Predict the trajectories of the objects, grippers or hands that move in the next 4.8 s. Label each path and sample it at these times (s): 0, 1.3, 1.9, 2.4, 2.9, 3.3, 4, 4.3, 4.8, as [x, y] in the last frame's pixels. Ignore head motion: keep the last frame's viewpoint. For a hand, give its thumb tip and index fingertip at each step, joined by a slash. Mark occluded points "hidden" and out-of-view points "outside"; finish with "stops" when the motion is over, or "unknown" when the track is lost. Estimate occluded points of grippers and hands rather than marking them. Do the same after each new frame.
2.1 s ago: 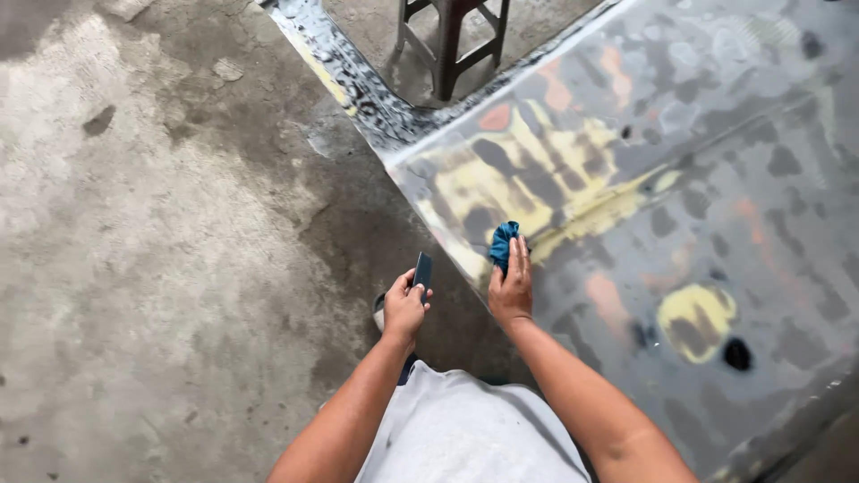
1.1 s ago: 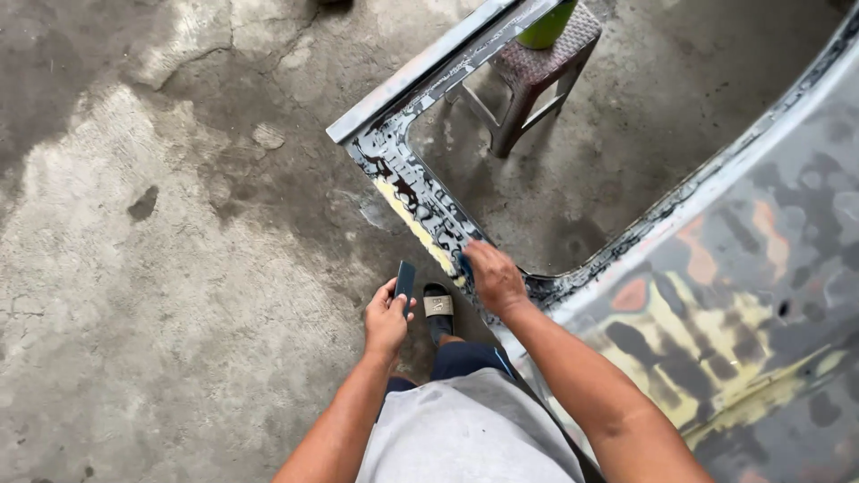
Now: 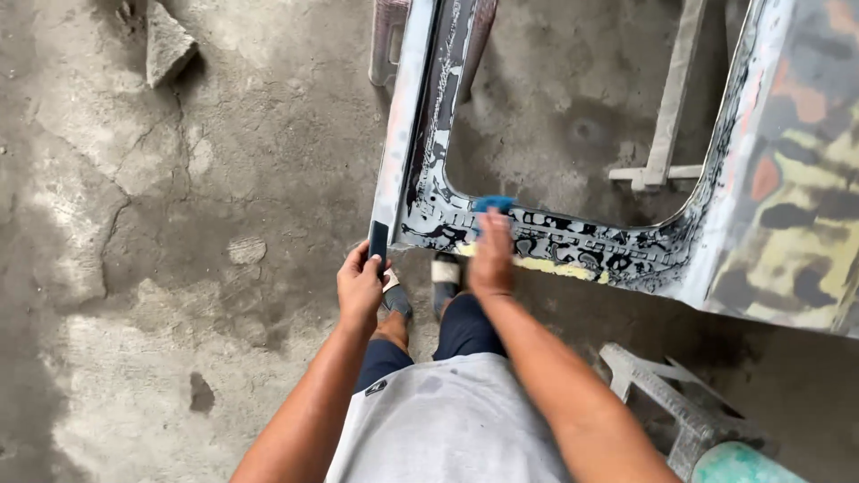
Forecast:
dark sanding block: [377, 243] [406, 124] [397, 182] [395, 175] [396, 204] [397, 138] [392, 206] [401, 161] [395, 170]
blue cloth: [493, 209] [434, 115] [435, 112] [434, 114] [434, 116] [434, 117] [433, 119] [434, 120] [426, 138]
left hand: [376, 257]/[374, 241] [412, 164]/[402, 125] [400, 222]/[392, 185] [400, 218]/[389, 177] [390, 247]/[391, 210] [401, 186]/[394, 146] [392, 247]/[388, 207] [405, 209]/[398, 172] [402, 220]/[394, 181]
right hand: [482, 239]/[483, 214] [428, 158]/[424, 125] [427, 154]/[424, 120] [426, 157]/[423, 123] [427, 158]/[423, 123] [426, 159]/[423, 124] [425, 160]/[423, 126] [426, 163]/[424, 127] [426, 178]/[416, 152]

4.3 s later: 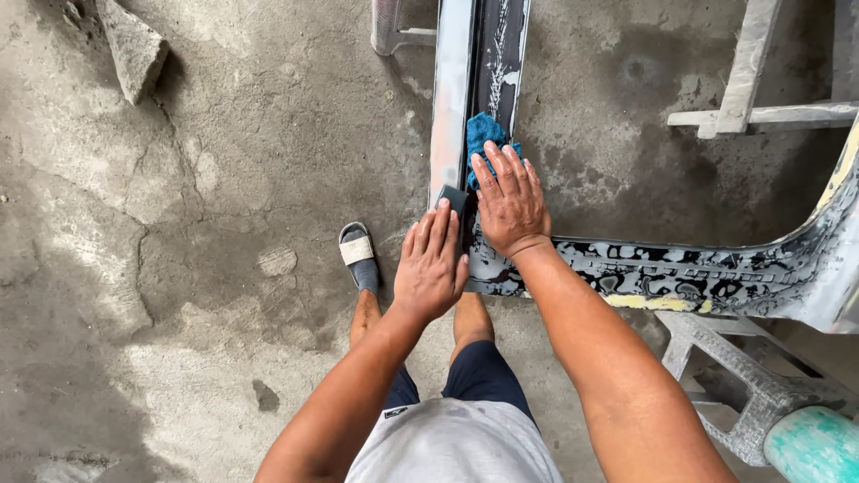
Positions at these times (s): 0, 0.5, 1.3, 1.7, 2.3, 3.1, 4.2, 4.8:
dark sanding block: [452, 201] [447, 214] [441, 277] [444, 279] [447, 273] [449, 287] [435, 238] [444, 277]
blue cloth: [487, 142] [482, 170] [493, 229] stops
left hand: [465, 261]/[450, 216] [463, 274]/[447, 228] [468, 330]/[443, 290] [471, 329]/[445, 289] [473, 322]/[447, 283] [473, 335]/[449, 295] [466, 291]/[435, 253] [473, 327]/[444, 287]
right hand: [481, 195]/[476, 155] [486, 220]/[471, 191] [482, 280]/[484, 244] stops

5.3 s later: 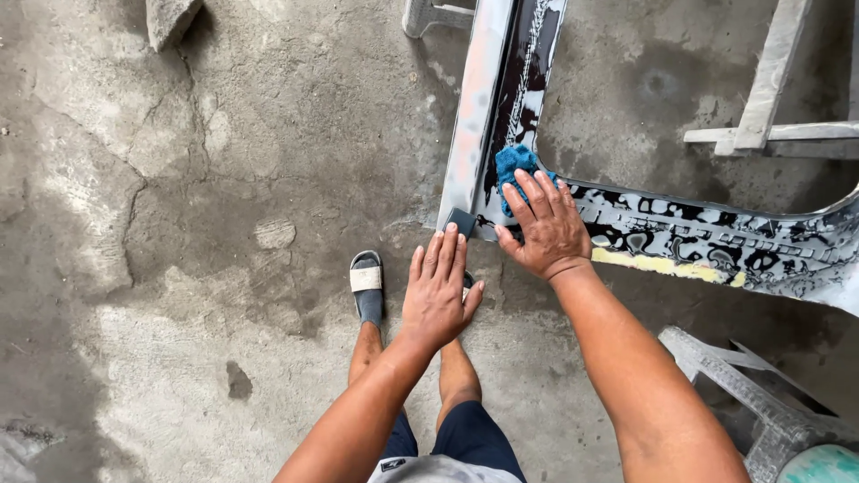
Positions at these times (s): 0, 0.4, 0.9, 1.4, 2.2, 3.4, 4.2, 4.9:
dark sanding block: [459, 224] [463, 220] [461, 226] [457, 206] [449, 223] [462, 189] [462, 170] [466, 220]
left hand: [483, 281]/[459, 232] [485, 280]/[462, 231] [481, 283]/[461, 233] [478, 262]/[454, 213] [472, 280]/[448, 230] [484, 254]/[460, 203] [487, 241]/[461, 189] [487, 278]/[466, 226]

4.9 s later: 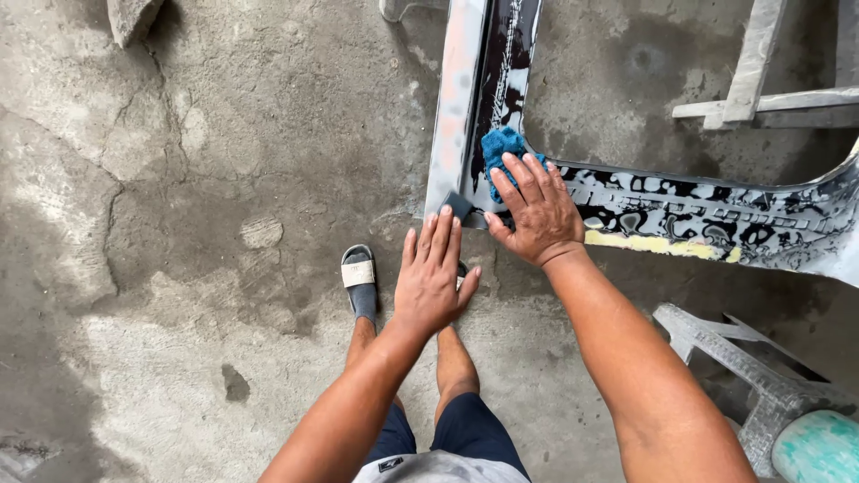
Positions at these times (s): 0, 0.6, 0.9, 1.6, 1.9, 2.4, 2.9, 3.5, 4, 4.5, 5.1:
dark sanding block: [455, 208] [451, 159] [441, 208] [449, 175] [456, 160] [458, 151] [438, 151] [444, 211] [453, 217] [461, 200] [467, 137]
left hand: [479, 267]/[455, 214] [476, 228]/[451, 176] [468, 265]/[437, 216] [472, 242]/[444, 190] [480, 227]/[455, 173] [479, 227]/[456, 171] [465, 223]/[432, 172] [467, 275]/[442, 222] [473, 276]/[452, 222] [475, 263]/[457, 211] [475, 201]/[460, 149]

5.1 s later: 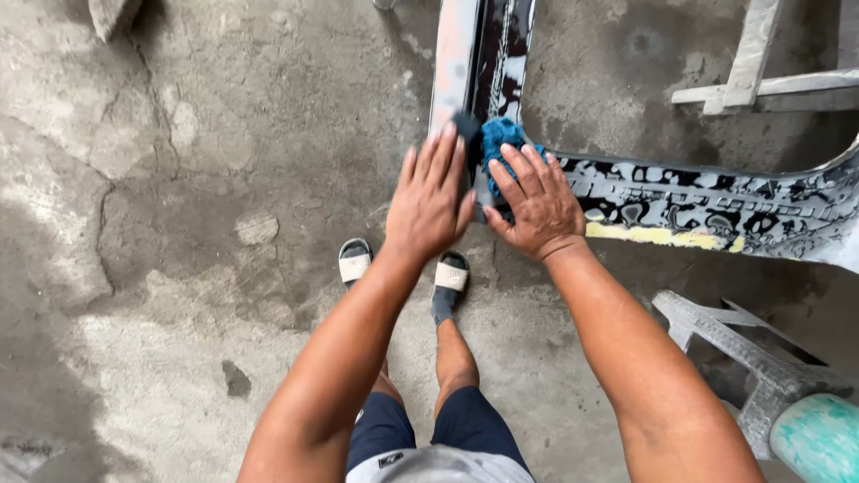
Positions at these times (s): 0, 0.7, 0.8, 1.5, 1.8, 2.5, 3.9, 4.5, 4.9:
dark sanding block: [463, 127] [438, 173] [434, 202] [463, 127] [455, 204] [457, 120] [434, 122] [415, 199] [386, 233]
blue cloth: [505, 144] [505, 142] [503, 142] [505, 142] [504, 142] [503, 141] [501, 145] [485, 115] [447, 173]
left hand: [473, 194]/[457, 141] [461, 239]/[433, 187] [458, 268]/[432, 217] [481, 199]/[460, 141] [467, 270]/[448, 221] [478, 194]/[455, 137] [461, 181]/[431, 132] [423, 230]/[416, 193] [380, 246]/[380, 224]
right hand: [487, 210]/[494, 160] [488, 209]/[494, 160] [488, 208]/[494, 160] [488, 208]/[494, 160] [488, 209]/[494, 159] [488, 209]/[494, 160] [487, 211]/[492, 162] [486, 152]/[483, 116] [439, 225]/[432, 196]

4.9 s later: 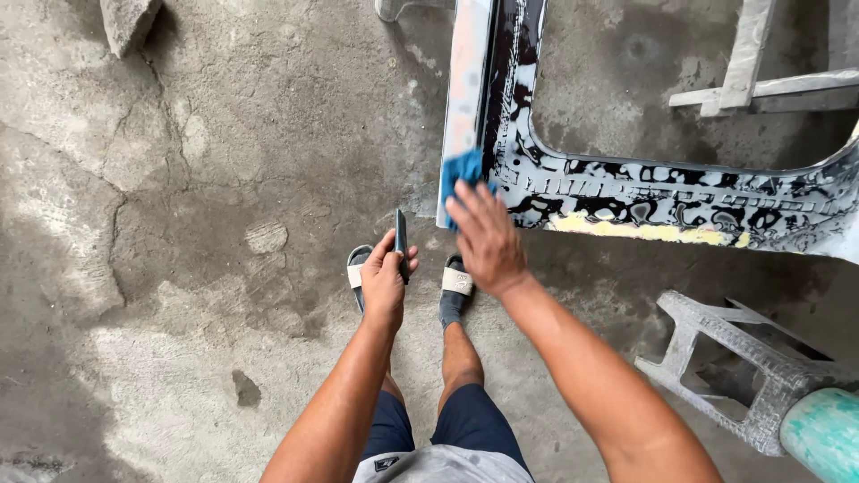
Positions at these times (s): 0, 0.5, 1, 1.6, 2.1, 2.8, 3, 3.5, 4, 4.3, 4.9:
dark sanding block: [401, 239] [381, 246] [403, 193] outside outside outside outside outside outside outside outside
blue cloth: [463, 178] [451, 87] [490, 133] outside outside outside outside outside outside stops
left hand: [396, 251]/[396, 230] [376, 261]/[376, 238] [402, 219]/[397, 183] [492, 37]/outside outside outside outside outside outside outside outside
right hand: [456, 229]/[449, 201] [435, 143]/[433, 98] [470, 179]/[485, 137] outside outside outside outside outside outside stops

